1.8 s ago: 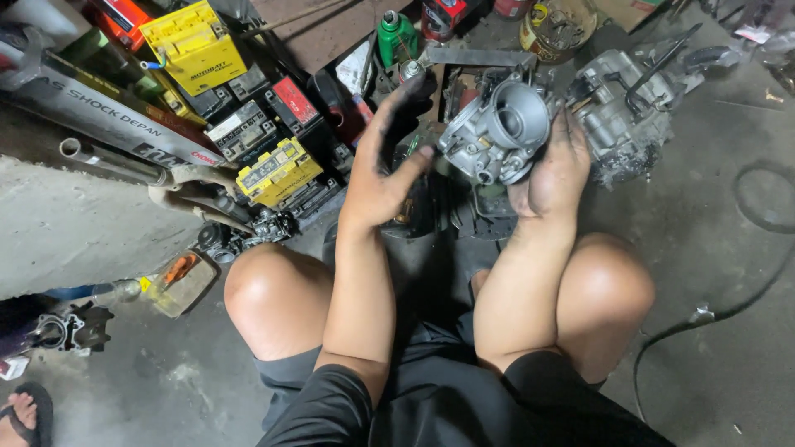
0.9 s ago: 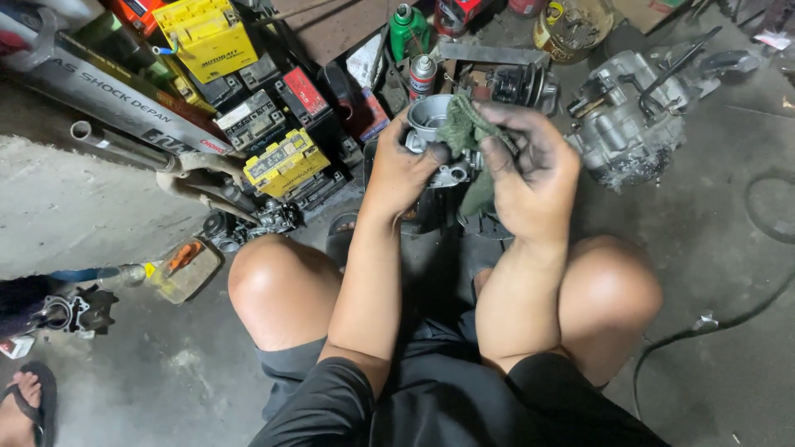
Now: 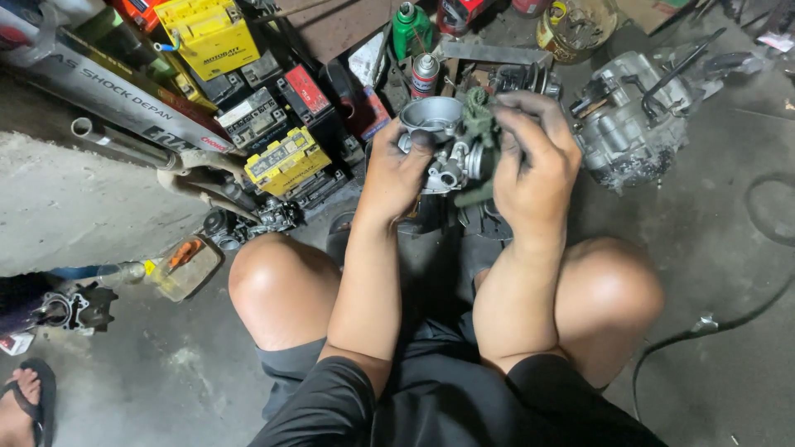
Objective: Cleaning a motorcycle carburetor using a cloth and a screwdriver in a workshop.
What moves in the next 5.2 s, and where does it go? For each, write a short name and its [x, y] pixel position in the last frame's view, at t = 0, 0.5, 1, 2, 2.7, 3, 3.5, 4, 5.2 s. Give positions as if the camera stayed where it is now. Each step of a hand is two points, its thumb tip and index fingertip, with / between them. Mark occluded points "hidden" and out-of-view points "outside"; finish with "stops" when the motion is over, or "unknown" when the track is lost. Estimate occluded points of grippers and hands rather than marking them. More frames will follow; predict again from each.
silver metal carburetor: [440, 143] [437, 139] [442, 133] [465, 133] [464, 141] [457, 132] [438, 114] stops
green cloth rag: [479, 142] [473, 157] [497, 168] [521, 154] [516, 169] [521, 154] [472, 146] [512, 160] [494, 168]
left hand: [428, 128]/[444, 123] [420, 126]/[439, 119] [458, 147]/[439, 112] [483, 159]/[462, 108] [475, 167]/[465, 122] [459, 133]/[446, 104] [425, 117]/[410, 95] [411, 113]/[409, 97] [454, 146]/[409, 98]
right hand: [507, 118]/[486, 116] [486, 143]/[462, 129] [470, 155]/[479, 134] [522, 121]/[538, 115] [509, 143]/[519, 130] [523, 123]/[545, 107] [454, 144]/[453, 134] [492, 140]/[500, 132] [468, 151]/[469, 145]

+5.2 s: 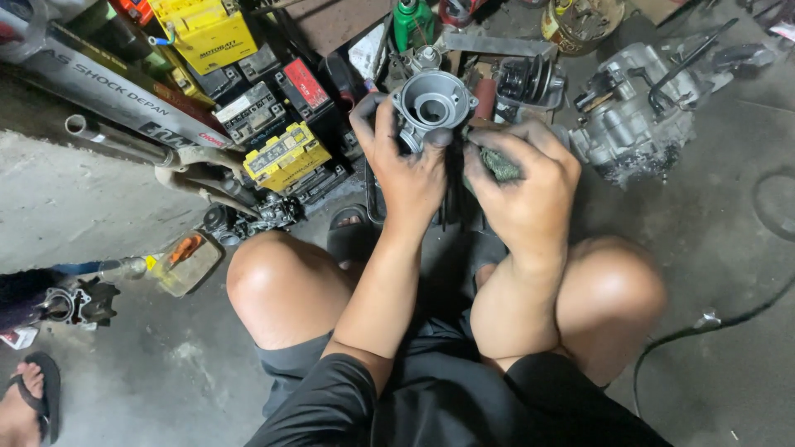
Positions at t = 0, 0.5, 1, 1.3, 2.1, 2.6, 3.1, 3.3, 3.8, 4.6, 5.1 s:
silver metal carburetor: [434, 109] [430, 111] [432, 110] [419, 105] [418, 110] [413, 111] [412, 106] [414, 105] [410, 104] [409, 96] [417, 95]
green cloth rag: [497, 164] [515, 171] [484, 182] [488, 169] [476, 158] [493, 147] [464, 149] [451, 135] [464, 139] [463, 148] [462, 154]
left hand: [456, 142]/[409, 92] [429, 151]/[413, 91] [434, 150]/[413, 90] [379, 118]/[390, 87] [371, 110]/[375, 94] [360, 106]/[372, 85] [363, 99]/[364, 90] [363, 95]/[368, 92] [358, 105]/[390, 79] [407, 117]/[373, 91] [418, 119]/[382, 86]
right hand: [470, 146]/[470, 141] [517, 153]/[519, 142] [478, 169]/[473, 163] [526, 137]/[522, 127] [448, 150]/[448, 139] [480, 135]/[482, 130] [454, 142]/[437, 132] [447, 145]/[417, 128] [445, 131]/[453, 110] [439, 129]/[444, 125] [437, 132]/[442, 128]

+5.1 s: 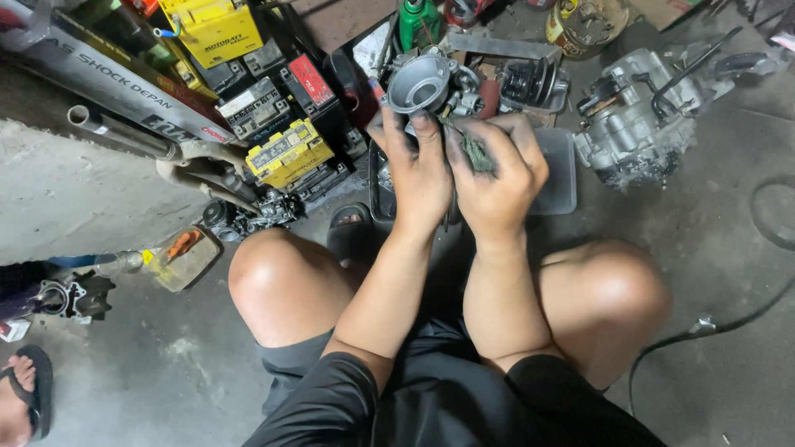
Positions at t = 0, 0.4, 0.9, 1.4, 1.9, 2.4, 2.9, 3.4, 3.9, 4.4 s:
silver metal carburetor: [427, 89] [421, 89] [451, 98] [437, 108] [433, 94] [459, 96] [501, 100] [517, 92] [533, 89] [548, 93]
green cloth rag: [472, 150] [475, 157] [476, 151] [491, 158] [490, 134] [469, 178] [477, 156] [470, 152] [484, 160] [446, 102]
left hand: [428, 115]/[392, 80] [406, 110]/[385, 75] [436, 110]/[420, 88] [398, 98]/[399, 83] [401, 109]/[378, 85] [398, 133]/[409, 65] [502, 157]/[477, 74] [491, 168]/[462, 133] [485, 166]/[474, 134] [462, 129]/[436, 103]
right hand: [447, 128]/[453, 124] [452, 136]/[457, 132] [456, 137]/[457, 129] [503, 124]/[510, 120] [437, 137]/[491, 109] [462, 134]/[487, 119] [507, 136]/[516, 97] [515, 119]/[547, 90] [544, 109]/[582, 104] [552, 106]/[597, 92]

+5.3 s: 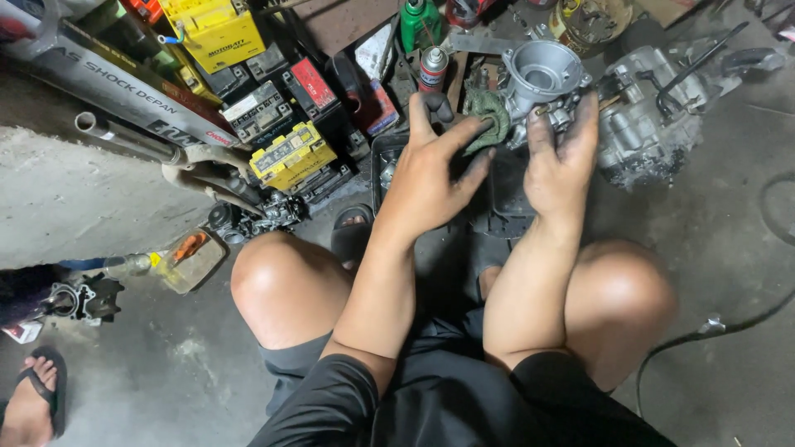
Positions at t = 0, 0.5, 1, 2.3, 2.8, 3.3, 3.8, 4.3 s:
silver metal carburetor: [547, 87] [543, 91] [522, 114] [410, 94] [428, 100] [429, 103] [428, 103] [455, 110]
green cloth rag: [486, 120] [459, 97] [455, 162] [445, 178] [475, 152] [497, 129] [527, 124] [485, 152]
left hand: [485, 157]/[489, 124] [453, 137]/[448, 112] [492, 180]/[462, 89] [428, 139]/[377, 78] [448, 149]/[391, 86] [453, 152]/[401, 81] [454, 152]/[405, 79] [468, 153]/[414, 92]
right hand: [532, 114]/[594, 92] [558, 118]/[588, 96] [548, 138]/[548, 100] [459, 164]/[462, 122] [484, 122]/[483, 108] [488, 147]/[489, 118] [538, 103]/[589, 78] [486, 145]/[483, 126]

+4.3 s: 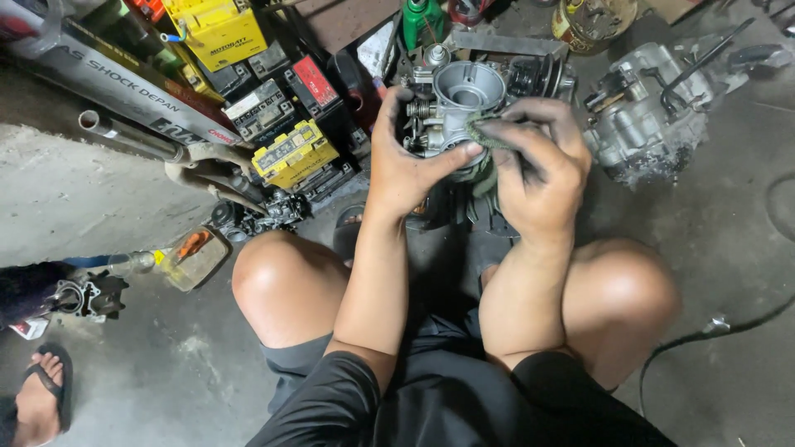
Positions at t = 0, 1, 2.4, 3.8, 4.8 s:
silver metal carburetor: [457, 109] [453, 108] [443, 98] [432, 120] [410, 102]
green cloth rag: [487, 151] [492, 166] [485, 160] [444, 222] [462, 156]
left hand: [470, 152]/[416, 91] [474, 147]/[410, 87] [418, 116]/[400, 83] [474, 164]/[405, 90] [434, 127]/[379, 81]
right hand: [488, 145]/[485, 125] [490, 148]/[501, 128] [486, 131]/[491, 116] [475, 172]/[459, 149] [454, 161]/[451, 133]

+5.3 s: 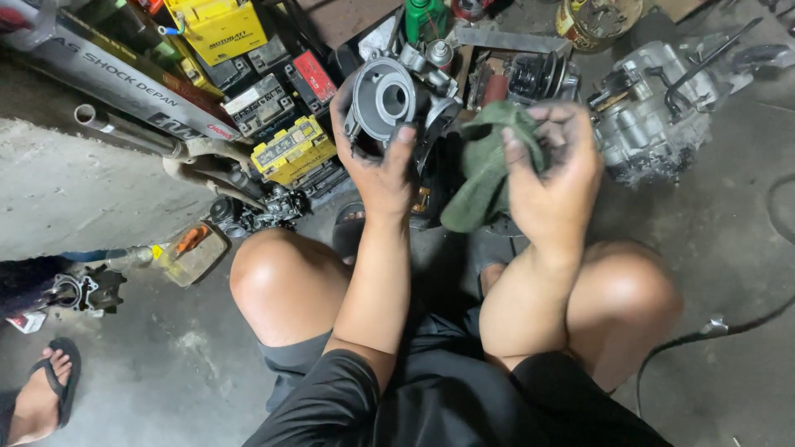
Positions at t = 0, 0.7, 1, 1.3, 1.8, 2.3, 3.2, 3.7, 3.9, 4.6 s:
silver metal carburetor: [397, 102] [398, 97] [401, 94] [392, 94] [424, 122] [415, 120] [459, 132] [412, 107] stops
green cloth rag: [492, 161] [448, 187] [493, 155] [454, 142] [457, 205] [475, 180] [489, 171] [489, 148] [482, 145] [460, 156]
left hand: [412, 130]/[360, 81] [389, 128]/[361, 85] [388, 122]/[365, 83] [401, 123]/[357, 86] [457, 173]/[396, 92] [457, 166]/[384, 91] [396, 107]/[438, 76] [382, 102]/[388, 80] [385, 103]/[377, 79] [409, 117]/[360, 83]
right hand: [511, 141]/[533, 117] [450, 181]/[442, 149] [508, 131]/[530, 111] [451, 154]/[460, 109] [456, 189]/[445, 140] [486, 167]/[482, 129] [503, 136]/[502, 114] [505, 149]/[501, 99] [487, 150]/[530, 117] [445, 156]/[457, 131]

